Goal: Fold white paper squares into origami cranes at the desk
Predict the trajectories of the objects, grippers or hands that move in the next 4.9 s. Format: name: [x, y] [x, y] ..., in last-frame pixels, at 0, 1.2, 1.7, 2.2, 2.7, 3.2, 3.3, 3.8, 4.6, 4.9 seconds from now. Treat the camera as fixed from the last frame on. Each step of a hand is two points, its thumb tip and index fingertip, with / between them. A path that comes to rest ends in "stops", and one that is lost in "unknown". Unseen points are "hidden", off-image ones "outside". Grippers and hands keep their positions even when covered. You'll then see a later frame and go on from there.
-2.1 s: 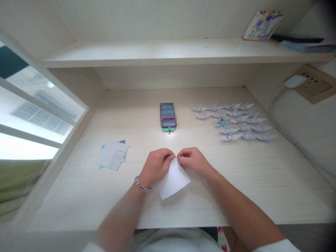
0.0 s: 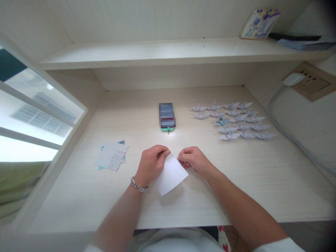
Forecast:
white paper square: [171, 174] [171, 176] [172, 177] [171, 176] [167, 173] [171, 177] [171, 177] [166, 169] [170, 172] [170, 171]
left hand: [169, 153]/[171, 155] [169, 154]/[172, 156] [171, 155]/[173, 156] [169, 154]/[171, 155] [166, 152]/[167, 153] [169, 155]/[172, 156] [169, 155]/[172, 156] [162, 149]/[163, 148] [169, 152]/[171, 152] [168, 151]/[170, 152]
right hand: [178, 159]/[178, 161] [179, 162]/[177, 163] [180, 161]/[178, 163] [179, 161]/[177, 162] [180, 160]/[179, 163] [179, 163]/[178, 165] [179, 164]/[178, 166] [182, 161]/[182, 165] [179, 159]/[178, 162] [180, 151]/[181, 157]

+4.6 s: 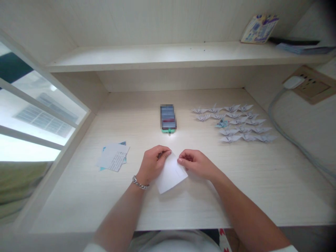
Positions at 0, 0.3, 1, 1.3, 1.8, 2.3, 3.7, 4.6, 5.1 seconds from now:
white paper square: [171, 173] [171, 172] [175, 166] [174, 167] [174, 162] [178, 156] [175, 150] stops
left hand: [169, 153]/[171, 153] [169, 152]/[171, 153] [169, 153]/[169, 149] [168, 151]/[167, 153] [165, 148]/[165, 152] [165, 158]/[174, 152] [167, 148]/[162, 146] [167, 148]/[163, 149] [167, 148]/[162, 150]
right hand: [180, 160]/[179, 163] [180, 153]/[181, 158] [181, 149]/[181, 154] [183, 148]/[185, 156] [183, 148]/[183, 148] [187, 144]/[185, 144] [182, 149]/[186, 147] [183, 149]/[182, 149] [184, 149]/[182, 148]

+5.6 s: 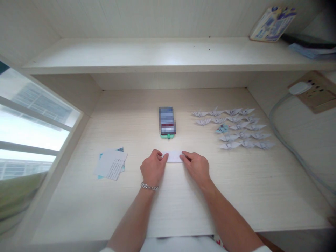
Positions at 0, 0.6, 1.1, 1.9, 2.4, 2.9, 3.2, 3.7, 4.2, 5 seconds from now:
white paper square: [174, 157] [174, 156] [174, 157] [174, 158] [174, 157] [175, 157] [174, 156] [169, 157] [175, 156] [174, 173]
left hand: [166, 155]/[161, 157] [166, 155]/[162, 156] [166, 155]/[161, 156] [166, 155]/[162, 155] [172, 158]/[169, 154] [172, 158]/[169, 154] [171, 158]/[169, 154] [167, 162]/[166, 154] [169, 163]/[169, 157] [174, 163]/[174, 162]
right hand: [183, 156]/[183, 152] [183, 156]/[183, 152] [183, 156]/[183, 152] [183, 156]/[183, 151] [181, 157]/[178, 153] [175, 170]/[181, 154] [170, 175]/[173, 159] [173, 175]/[169, 164] [180, 160]/[180, 153] [178, 158]/[176, 154]

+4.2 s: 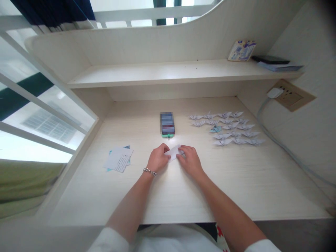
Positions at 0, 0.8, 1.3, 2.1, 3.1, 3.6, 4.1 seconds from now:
white paper square: [174, 151] [172, 162] [172, 163] [173, 163] [171, 160] [171, 159] [171, 152]
left hand: [169, 157]/[169, 152] [172, 153]/[173, 154] [172, 154]/[173, 155] [173, 154]/[174, 155] [170, 151]/[171, 152] [169, 149]/[169, 150] [168, 143]/[167, 144]
right hand: [179, 154]/[178, 148] [176, 149]/[174, 147] [175, 150]/[174, 148] [175, 150]/[174, 148] [173, 150]/[174, 149] [173, 147]/[173, 147] [172, 138]/[172, 141]

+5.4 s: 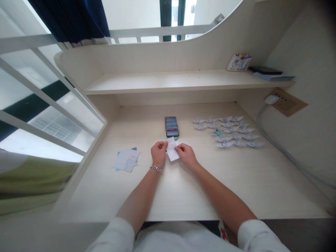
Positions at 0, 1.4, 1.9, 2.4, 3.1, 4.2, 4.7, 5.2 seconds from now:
white paper square: [173, 149] [177, 157] [177, 152] [177, 153] [178, 147] [177, 152] [179, 164] [178, 160]
left hand: [168, 143]/[167, 145] [171, 151]/[170, 154] [170, 148]/[169, 149] [169, 146]/[170, 150] [172, 148]/[171, 152] [170, 149]/[170, 150] [174, 156]/[175, 158] [172, 154]/[172, 156]
right hand: [176, 148]/[175, 150] [183, 152]/[185, 157] [184, 146]/[184, 152] [183, 147]/[183, 152] [188, 145]/[187, 147] [183, 149]/[182, 145] [181, 158]/[179, 160] [184, 155]/[183, 156]

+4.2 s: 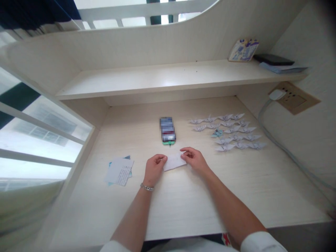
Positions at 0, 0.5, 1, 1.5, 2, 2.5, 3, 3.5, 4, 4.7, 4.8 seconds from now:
white paper square: [174, 161] [178, 175] [176, 171] [181, 166] [181, 170] [176, 167] [174, 172] [172, 169] [175, 164] [174, 157] [174, 156]
left hand: [167, 159]/[167, 159] [172, 167]/[172, 168] [169, 165]/[169, 165] [167, 172]/[167, 175] [168, 171]/[172, 174] [174, 163]/[174, 163] [175, 165]/[176, 162] [171, 160]/[172, 158] [173, 157]/[175, 156] [174, 148]/[176, 147] [174, 148]/[176, 147]
right hand: [182, 157]/[180, 152] [179, 169]/[177, 170] [183, 164]/[182, 165] [186, 157]/[186, 158] [186, 158]/[186, 159] [184, 163]/[182, 162] [183, 164]/[180, 162] [184, 159]/[181, 155] [186, 157]/[184, 152] [185, 148]/[182, 145] [184, 148]/[182, 145]

